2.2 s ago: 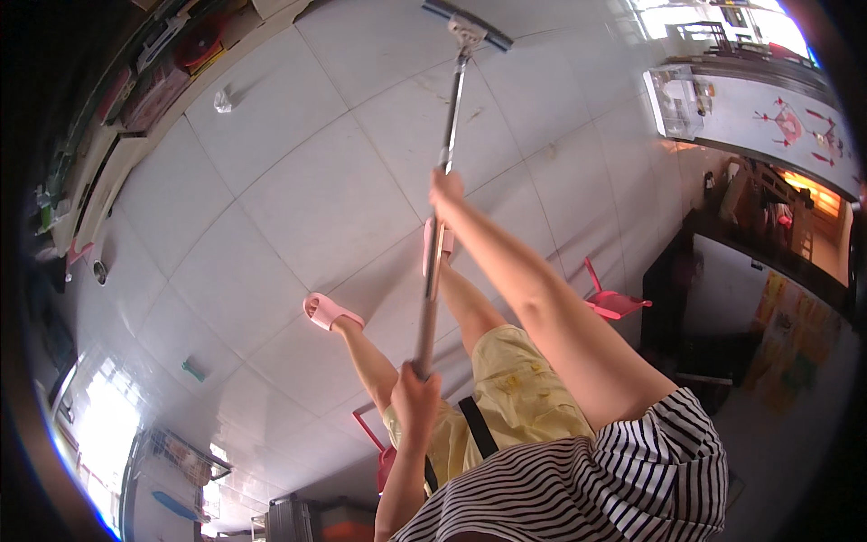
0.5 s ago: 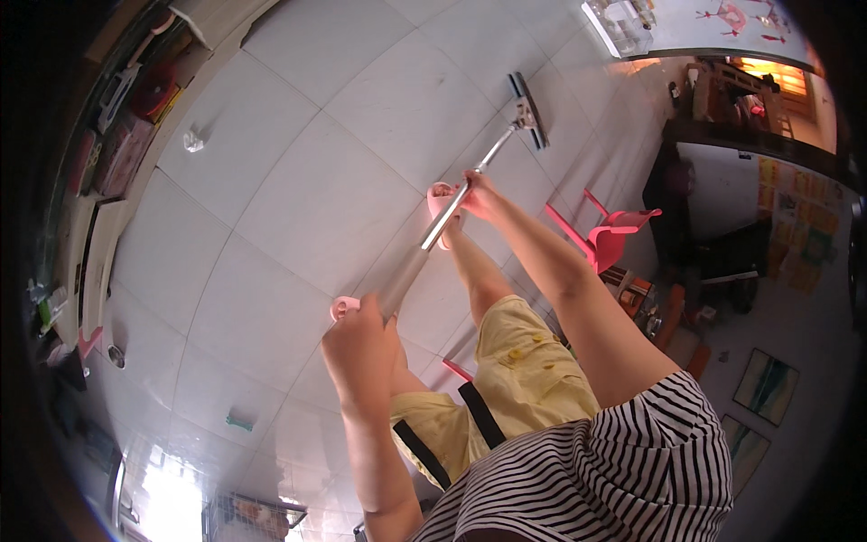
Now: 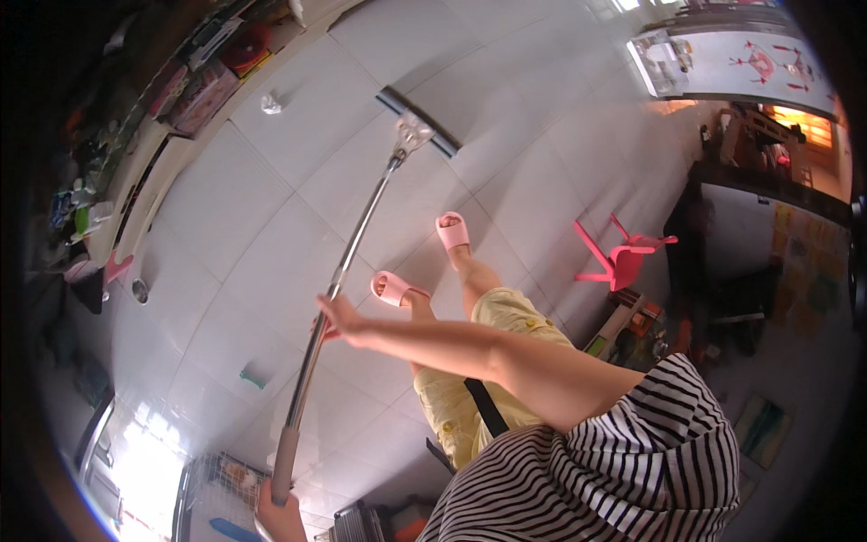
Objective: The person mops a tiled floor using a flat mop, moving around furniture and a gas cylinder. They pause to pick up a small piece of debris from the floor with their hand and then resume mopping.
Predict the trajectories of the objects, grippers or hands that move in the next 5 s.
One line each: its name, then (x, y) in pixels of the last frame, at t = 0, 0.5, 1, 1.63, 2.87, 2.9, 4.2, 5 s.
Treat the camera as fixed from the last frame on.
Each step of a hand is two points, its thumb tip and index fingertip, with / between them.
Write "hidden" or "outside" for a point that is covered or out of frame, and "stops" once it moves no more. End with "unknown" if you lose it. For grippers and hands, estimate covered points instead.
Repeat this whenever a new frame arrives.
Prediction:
sponge mop with metal handle: (364, 222) (398, 147) (348, 134) (265, 287) (287, 304) (287, 303) (350, 321) (427, 353)
left hand: (288, 496)/(271, 481) (319, 425)/(309, 419) (280, 368)/(272, 361) (237, 518)/(231, 511) (221, 517)/(213, 512) (218, 517)/(210, 512) (211, 483)/(204, 477) (263, 470)/(257, 461)
right hand: (319, 293)/(318, 308) (356, 225)/(355, 235) (342, 171)/(345, 178) (238, 381)/(243, 388) (238, 405)/(248, 402) (235, 404)/(245, 401) (262, 390)/(273, 393) (387, 368)/(389, 370)

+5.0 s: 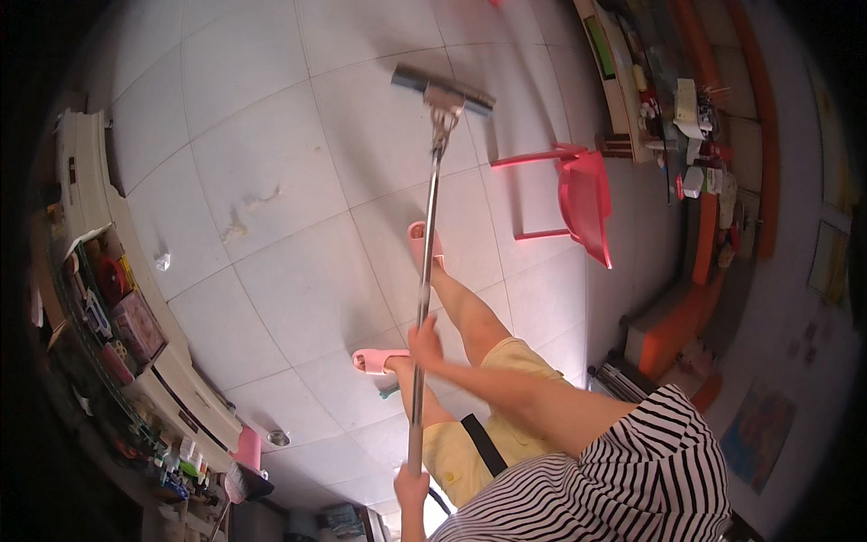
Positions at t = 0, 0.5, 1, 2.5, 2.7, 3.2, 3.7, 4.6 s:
sponge mop with metal handle: (431, 217) (467, 171) (516, 130) (339, 376) (336, 389) (343, 371) (286, 432) (251, 439)
left hand: (424, 473)/(415, 469) (429, 409)/(418, 406) (469, 277)/(455, 263) outside outside (319, 510)/(309, 511) outside outside/(310, 541)
right hand: (417, 273)/(423, 271) (438, 241)/(449, 242) (506, 142)/(510, 151) (345, 448)/(353, 442) (339, 462)/(348, 454) (344, 369)/(345, 372) (301, 491)/(309, 492) (273, 422)/(277, 427)

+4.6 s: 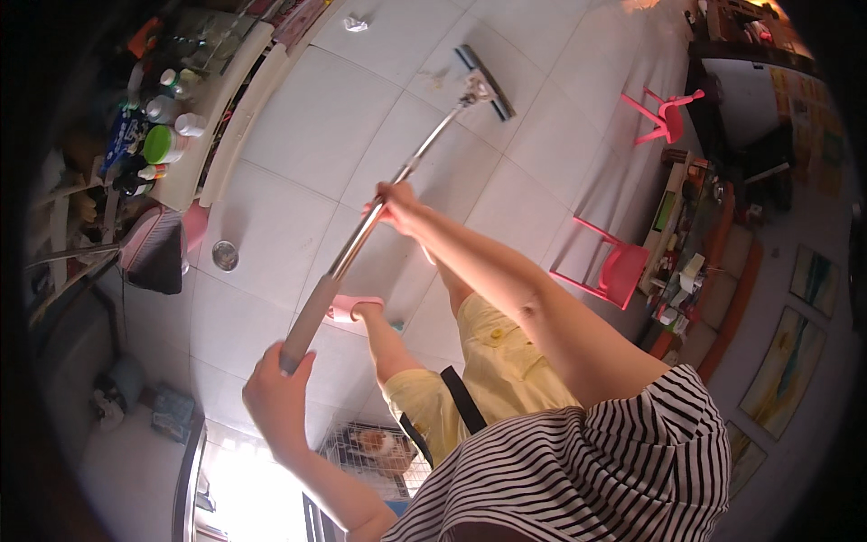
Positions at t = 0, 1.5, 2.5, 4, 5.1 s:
sponge mop with metal handle: (415, 159) (320, 252) (320, 297) (244, 379) (116, 422)
left hand: (305, 367)/(279, 357) (368, 486)/(362, 487) (395, 527)/(385, 528) (262, 534)/(270, 541) unknown
right hand: (371, 193)/(371, 200) (329, 358)/(337, 348) (334, 420)/(342, 410) (254, 431)/(261, 429) (138, 372)/(138, 377)

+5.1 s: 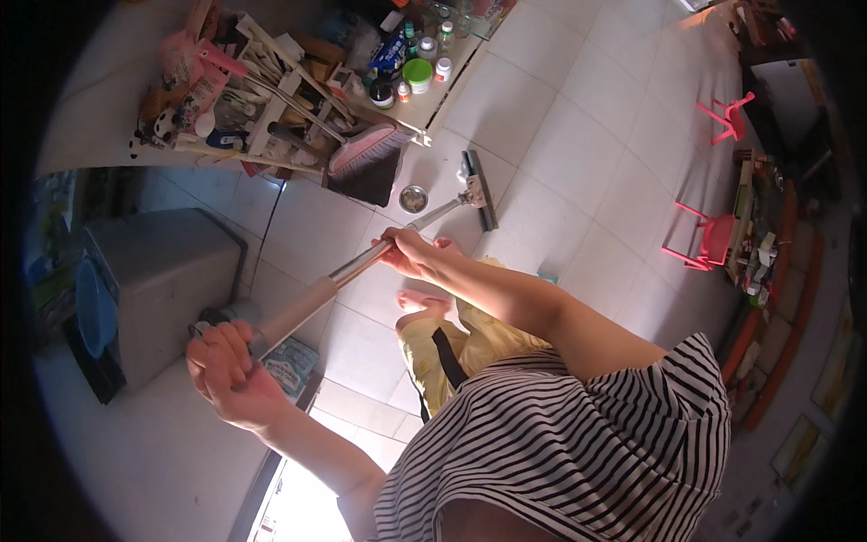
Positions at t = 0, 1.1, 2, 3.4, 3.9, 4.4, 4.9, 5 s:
sponge mop with metal handle: (417, 225) (422, 267) (409, 296) (434, 272) (432, 263) (430, 272) stops
crumpled white tissue: (462, 175) (462, 175) (462, 175) (462, 175) (441, 171) (420, 209) (399, 216) (400, 215)
left hand: (211, 349)/(226, 376) (391, 339)/(396, 339) (370, 383)/(354, 367) (430, 326)/(422, 328) (422, 326)/(420, 319) (423, 322)/(433, 327) stops
right hand: (385, 233)/(384, 238) (402, 308)/(405, 317) (397, 336)/(407, 348) (460, 166)/(461, 162) (449, 162)/(449, 157) (414, 212)/(413, 209) (393, 216)/(392, 214) (394, 214)/(393, 213)

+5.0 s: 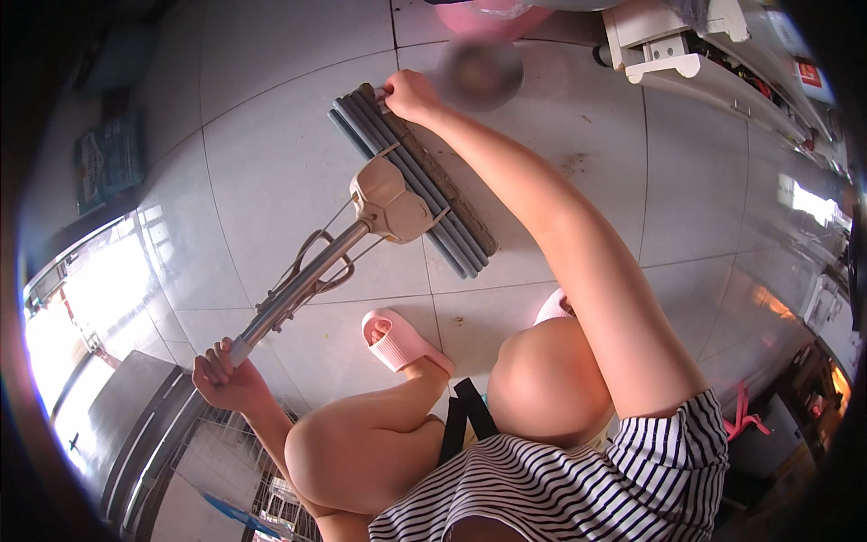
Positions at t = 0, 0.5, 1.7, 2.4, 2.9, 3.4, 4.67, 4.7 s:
crumpled white tissue: (382, 96) (366, 83) (409, 128) (445, 160) (459, 174) (482, 199) (515, 239) (518, 238)
right hand: (385, 98)/(386, 96) (369, 84)/(375, 87) (414, 125)/(419, 127) (443, 157)/(447, 156) (449, 177)/(456, 175) (463, 200)/(468, 199) (494, 247)/(497, 244) (495, 244)/(498, 241)

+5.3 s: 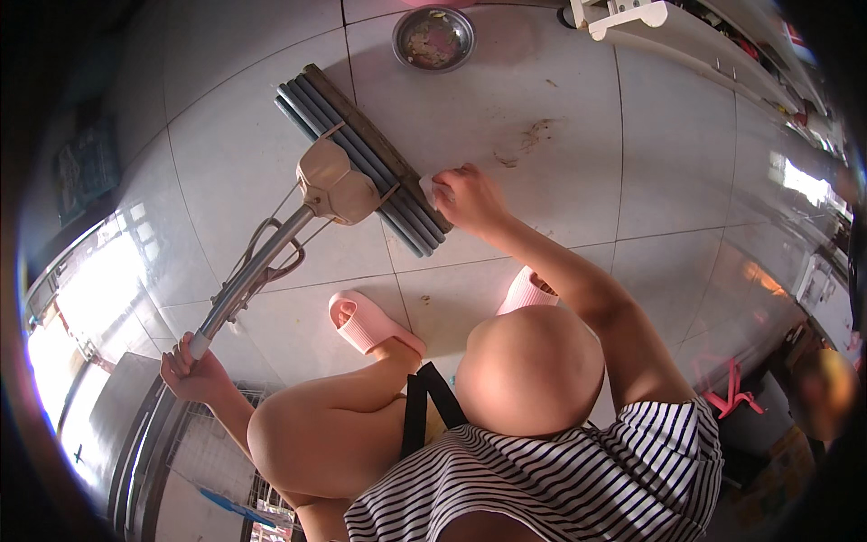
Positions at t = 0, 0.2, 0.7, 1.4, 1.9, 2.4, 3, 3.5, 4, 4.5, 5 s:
crumpled white tissue: (429, 188) (425, 198) (433, 182) (419, 188) (391, 144) (398, 116) (376, 98) (361, 84) (362, 116) (416, 192) (443, 216)
right hand: (440, 192)/(442, 187) (440, 208)/(441, 201) (446, 183)/(447, 178) (429, 191)/(435, 186) (405, 148)/(409, 144) (398, 124)/(406, 120) (376, 104)/(384, 101) (360, 92)/(373, 91) (371, 125)/(377, 117) (426, 194)/(427, 188) (451, 223)/(451, 215)

